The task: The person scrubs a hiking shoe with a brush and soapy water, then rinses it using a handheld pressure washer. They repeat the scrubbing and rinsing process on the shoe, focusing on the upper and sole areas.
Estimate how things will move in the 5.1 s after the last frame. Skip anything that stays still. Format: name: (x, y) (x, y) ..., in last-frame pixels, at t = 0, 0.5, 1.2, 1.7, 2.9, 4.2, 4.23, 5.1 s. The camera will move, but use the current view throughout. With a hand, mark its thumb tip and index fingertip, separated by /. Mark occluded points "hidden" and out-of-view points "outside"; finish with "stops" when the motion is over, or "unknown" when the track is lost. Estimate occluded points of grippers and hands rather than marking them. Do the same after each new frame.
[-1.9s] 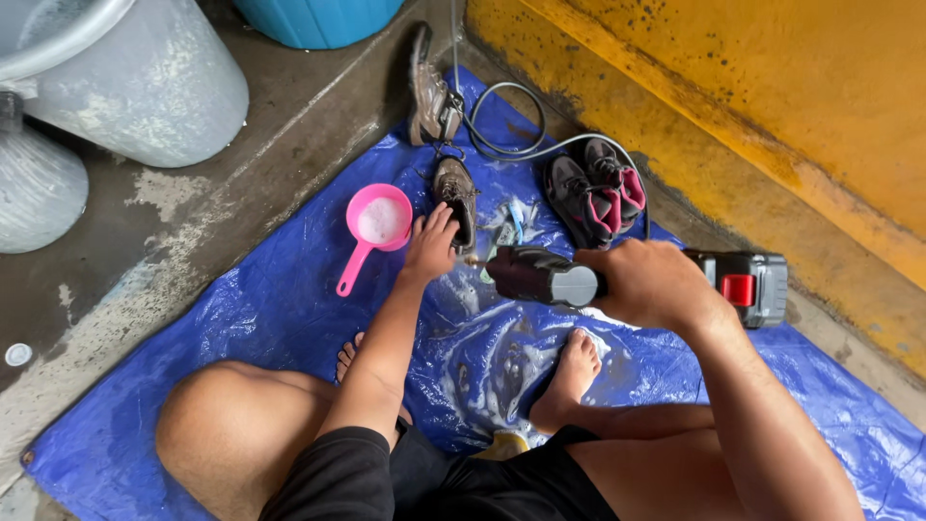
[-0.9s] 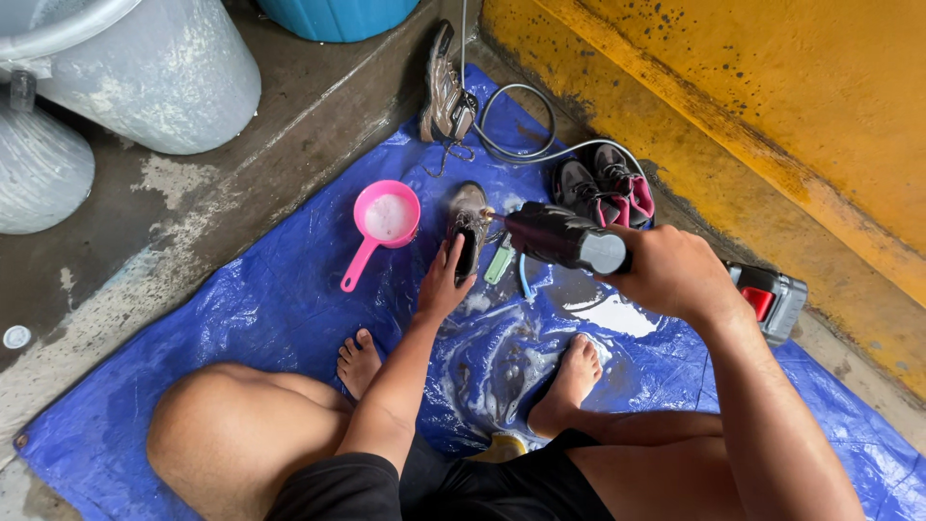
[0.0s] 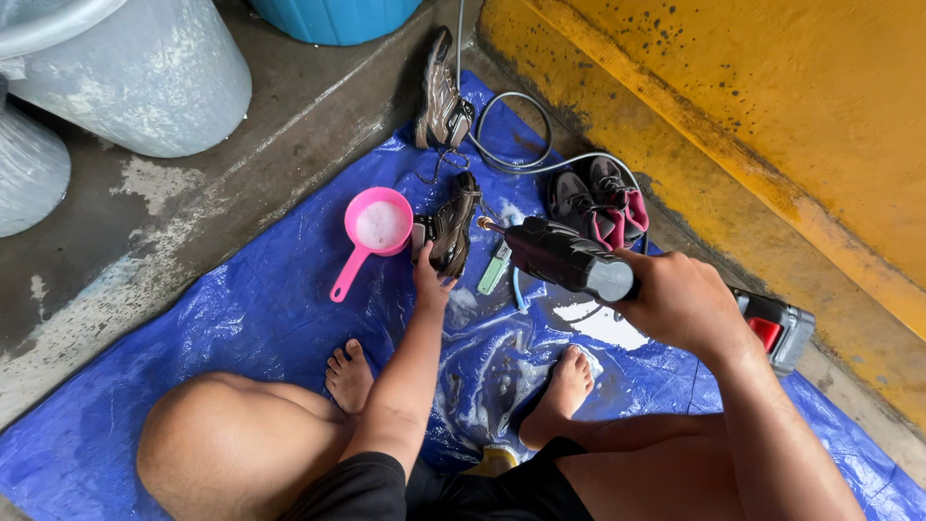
brown hiking shoe with black sole: (449, 227) (455, 214) (453, 212) (445, 222) (445, 226) (429, 218) (428, 218) (434, 229)
black cordless pressure washer: (634, 281) (624, 290) (606, 298) (574, 314) (640, 298) (613, 288) (610, 285) (610, 295)
left hand: (433, 236)/(429, 254) (438, 210)/(429, 226) (449, 222)/(425, 235) (419, 219)/(402, 230) (476, 232)/(481, 203) (423, 205)/(406, 152) (423, 204)/(407, 151) (425, 213)/(417, 164)
right hand: (613, 307)/(611, 269) (606, 317)/(594, 266) (578, 318)/(573, 292) (554, 335)/(533, 299) (610, 313)/(609, 277) (600, 312)/(594, 272) (599, 309)/(593, 269) (571, 312)/(578, 280)

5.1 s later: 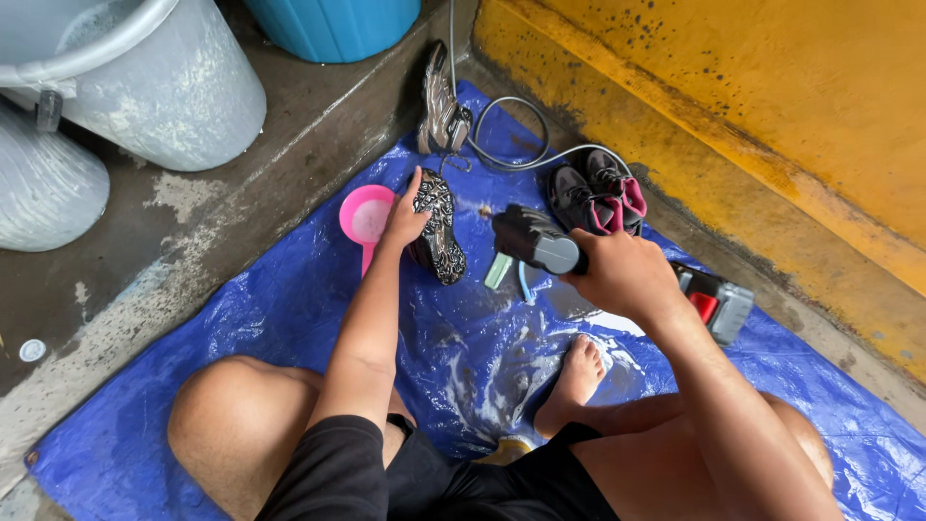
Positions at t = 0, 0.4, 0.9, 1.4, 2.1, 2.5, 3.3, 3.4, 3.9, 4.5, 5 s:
brown hiking shoe with black sole: (438, 227) (440, 228) (462, 228) (508, 196) (520, 213) (520, 214) (478, 240) (477, 243) (472, 250) (480, 233) (477, 221)
black cordless pressure washer: (600, 263) (570, 263) (527, 241) (587, 223) (618, 198) (623, 196) (622, 188) stops
left hand: (429, 212)/(418, 167) (430, 215)/(439, 181) (463, 213)/(467, 181) (510, 207)/(526, 175) (516, 210)/(531, 174) (515, 214)/(533, 179) (464, 223)/(465, 222) (436, 215)/(434, 213) (469, 238)/(461, 214) (438, 222)/(427, 195) (455, 229)/(458, 181)
right hand: (564, 281)/(570, 252) (541, 284)/(533, 243) (512, 247)/(529, 235) (579, 201)/(582, 216) (636, 168)/(642, 191) (632, 177)/(655, 202) (478, 253)/(501, 213) (477, 256)/(494, 229) (470, 260)/(487, 237) (487, 245)/(503, 220) (483, 240)/(499, 207)

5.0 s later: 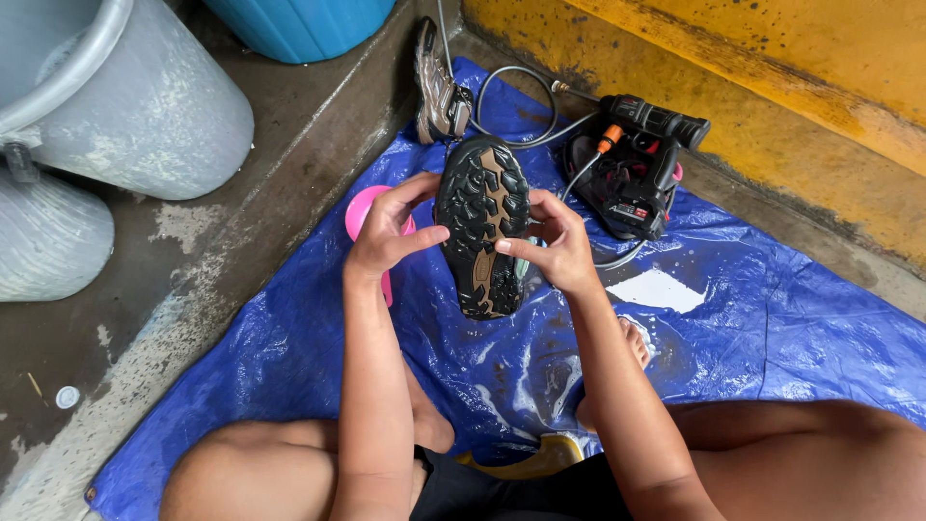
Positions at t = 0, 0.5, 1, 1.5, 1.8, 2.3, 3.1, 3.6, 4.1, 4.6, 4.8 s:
brown hiking shoe with black sole: (483, 227) (483, 223) (461, 250) (455, 250) (454, 254) (456, 259) (449, 262) (446, 262) (439, 275) (435, 281) (435, 281)
blue long-handled scrub brush: (552, 225) (547, 227) (543, 229) (516, 238) (526, 244) (531, 238) (521, 227) (497, 236) (427, 209) (425, 214) (420, 219)
left hand: (458, 241)/(455, 183) (471, 220)/(458, 167) (458, 235)/(448, 215) (450, 231)/(439, 213) (446, 236)/(433, 219) (449, 239)/(433, 223) (439, 239)/(423, 228) (433, 243)/(419, 233) (427, 263)/(409, 252) (424, 267)/(407, 251) (428, 271)/(403, 247)
right hand: (493, 248)/(508, 207) (490, 242)/(508, 201) (535, 260)/(545, 256) (524, 255)/(525, 260) (530, 261)/(532, 269) (532, 257)/(536, 265) (523, 242)/(531, 247) (499, 243)/(488, 255) (430, 213)/(431, 205) (417, 213)/(423, 207) (421, 213)/(416, 213)

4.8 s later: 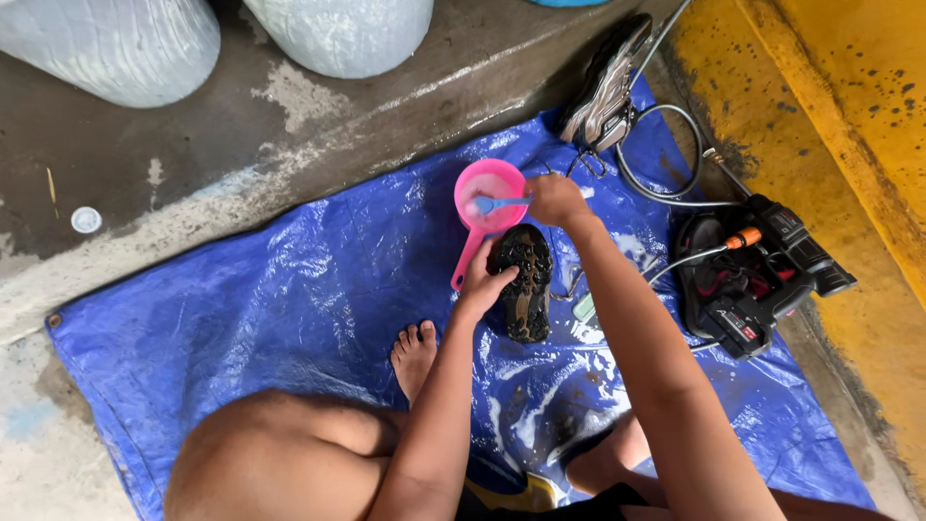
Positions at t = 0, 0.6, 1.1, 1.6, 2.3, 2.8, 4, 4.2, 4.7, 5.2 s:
brown hiking shoe with black sole: (522, 281) (531, 288) (596, 303) (597, 313) (561, 294) (559, 297) stops
blue long-handled scrub brush: (518, 203) (566, 205) (682, 252) (686, 261) (630, 276) (632, 271) (627, 269) (619, 273) (656, 268) (639, 243)
left hand: (522, 268)/(508, 230) (536, 275)/(529, 247) (614, 293)/(620, 234) (622, 286)/(628, 233) (569, 280)/(572, 236) (573, 284)/(575, 241) (566, 284)/(567, 243) (563, 283)/(564, 241) (561, 284)/(567, 242) (562, 290)/(557, 254)
right hand: (532, 202)/(524, 198) (573, 212)/(572, 216) (642, 259)/(637, 253) (655, 257)/(654, 269) (587, 268)/(617, 273) (585, 262)/(618, 271) (585, 265)/(616, 271) (574, 271)/(609, 274) (609, 255)/(644, 269) (574, 255)/(629, 252)

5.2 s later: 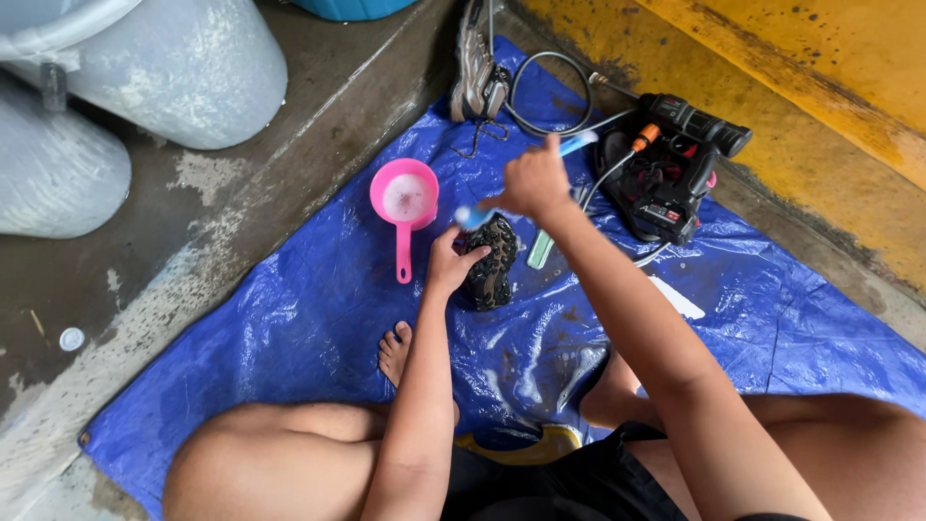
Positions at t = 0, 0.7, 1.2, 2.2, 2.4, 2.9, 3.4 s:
blue long-handled scrub brush: (524, 181) (531, 206) (524, 210) (558, 235) (548, 228) (538, 228) (534, 205)
left hand: (491, 251)/(476, 222) (482, 243)/(470, 201) (481, 245)/(467, 204) (475, 250)/(468, 209) (483, 250)/(474, 212) (481, 255)/(471, 222) (492, 253)/(473, 221)
right hand: (472, 214)/(523, 192) (490, 221)/(524, 211) (478, 221)/(517, 218) (520, 225)/(546, 239) (506, 223)/(532, 229) (495, 220)/(520, 236) (475, 225)/(525, 225)

